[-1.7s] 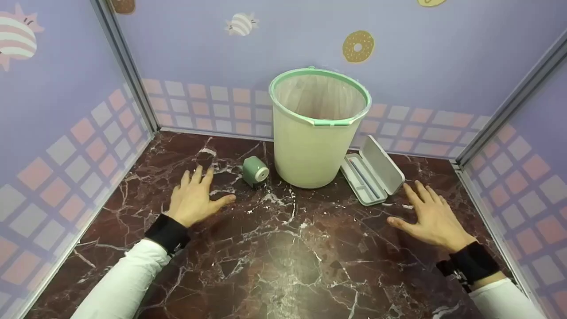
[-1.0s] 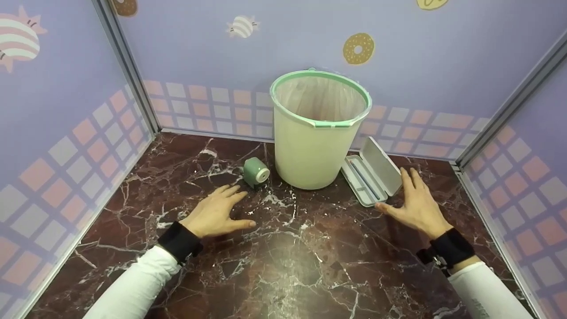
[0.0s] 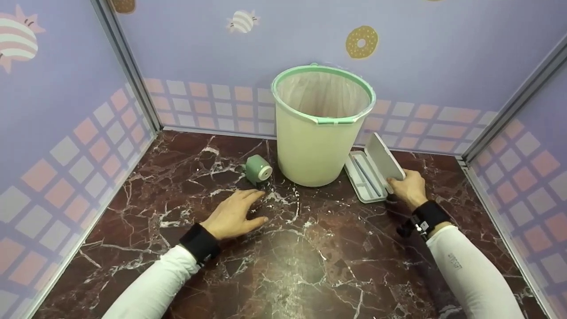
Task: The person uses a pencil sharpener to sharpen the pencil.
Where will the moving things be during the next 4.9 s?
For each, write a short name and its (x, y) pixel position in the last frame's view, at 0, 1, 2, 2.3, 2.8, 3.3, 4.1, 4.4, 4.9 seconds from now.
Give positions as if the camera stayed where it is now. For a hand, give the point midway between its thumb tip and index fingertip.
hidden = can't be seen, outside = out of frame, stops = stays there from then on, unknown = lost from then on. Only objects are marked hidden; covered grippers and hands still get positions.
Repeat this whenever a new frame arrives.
white hinged pencil case: (375, 170) (376, 178) (373, 195) (367, 203) (359, 208) (347, 216) (343, 217) (339, 216) (336, 216)
blue pencil: (367, 175) (368, 185) (368, 203) (363, 210) (355, 216) (343, 223) (340, 225) (336, 223) hidden
left hand: (262, 201) (282, 202) (289, 208) (291, 208) (297, 210) (314, 214) (319, 217) (317, 219) (312, 222)
right hand: (388, 172) (392, 182) (393, 197) (388, 200) (379, 205) (366, 207) (358, 207) (354, 206) (351, 206)

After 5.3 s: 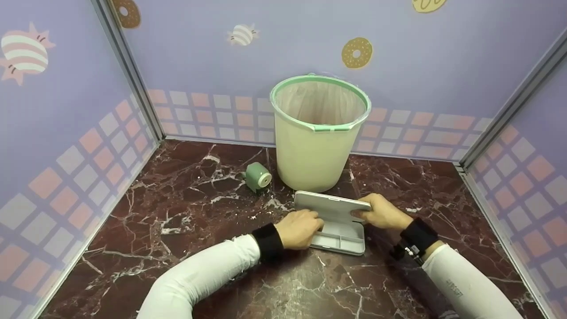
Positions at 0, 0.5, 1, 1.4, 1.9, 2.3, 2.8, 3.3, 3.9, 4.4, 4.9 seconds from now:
white hinged pencil case: (332, 222) (330, 223) (327, 223) (324, 219) (324, 215) stops
blue pencil: hidden hidden (326, 233) (324, 228) (324, 221) (326, 216) (326, 200) (328, 194) (332, 194) (331, 200) (332, 200)
left hand: (309, 229) (306, 231) (304, 228) (305, 223) (307, 218) (310, 214) (314, 205) (319, 203) (326, 208) (329, 216) (328, 218)
right hand: (347, 211) (345, 211) (342, 210) (342, 206) (342, 201) (344, 200) (342, 197) (349, 183) (327, 197) stops

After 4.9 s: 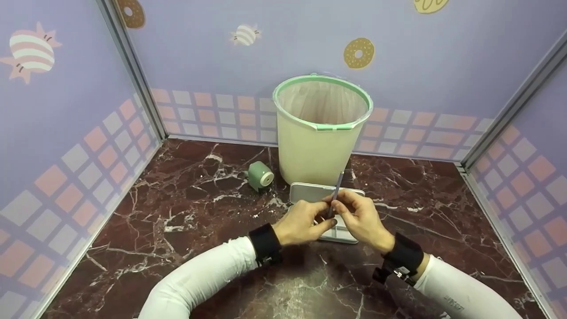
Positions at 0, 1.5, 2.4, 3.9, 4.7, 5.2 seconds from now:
blue pencil: (334, 198) (338, 207) (338, 212) (339, 218) stops
green crank pencil sharpener: (260, 176) (263, 174) (261, 177) (256, 177) (265, 179) (277, 191)
left hand: (329, 217) (278, 167) (263, 173) (257, 175) (268, 178) (281, 191)
right hand: (326, 199) (332, 204) (332, 209) (334, 218) (336, 220) (337, 221)

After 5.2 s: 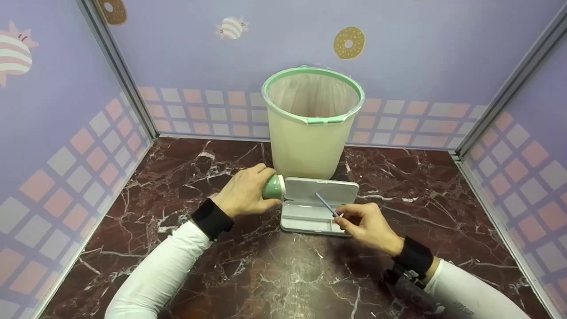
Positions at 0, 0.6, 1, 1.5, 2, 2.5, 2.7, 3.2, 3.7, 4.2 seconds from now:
blue pencil: (335, 214) (330, 219) (331, 221) (333, 226) (335, 228) (334, 231) (334, 232) (331, 233) (327, 233) (324, 233)
green crank pencil sharpener: (270, 187) (285, 210) (290, 219) (294, 224) (297, 230) (299, 233) stops
left hand: (274, 187) (289, 211) (294, 219) (299, 224) (300, 231) (301, 235) stops
right hand: (332, 215) (330, 219) (330, 221) (333, 224) (334, 226) (334, 229) (333, 229) (331, 231) (327, 231) (324, 232)

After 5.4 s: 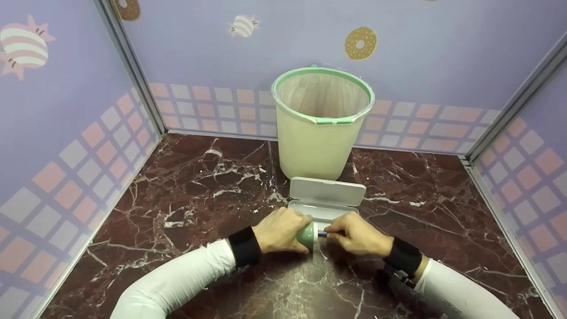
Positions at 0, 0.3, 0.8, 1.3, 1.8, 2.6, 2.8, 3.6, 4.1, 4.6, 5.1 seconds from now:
left hand: (302, 238) (304, 237) (299, 227) (284, 220) (281, 224) (272, 221) (275, 215) (273, 228) (274, 243) (273, 246) (271, 235)
right hand: (326, 234) (325, 238) (303, 225) (295, 234) stops

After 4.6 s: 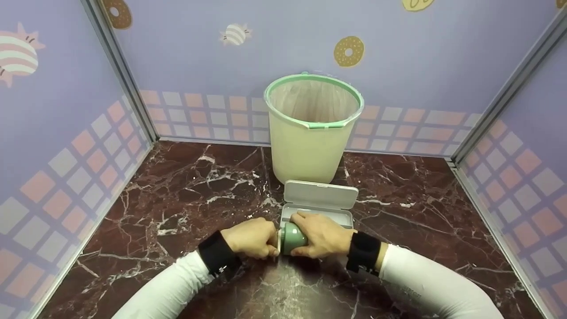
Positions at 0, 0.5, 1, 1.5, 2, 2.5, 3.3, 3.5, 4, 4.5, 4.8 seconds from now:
left hand: (269, 251) (266, 239) (265, 233) (267, 225) (269, 220) (270, 226) (268, 251) (269, 252) (267, 251) (266, 249) (265, 245)

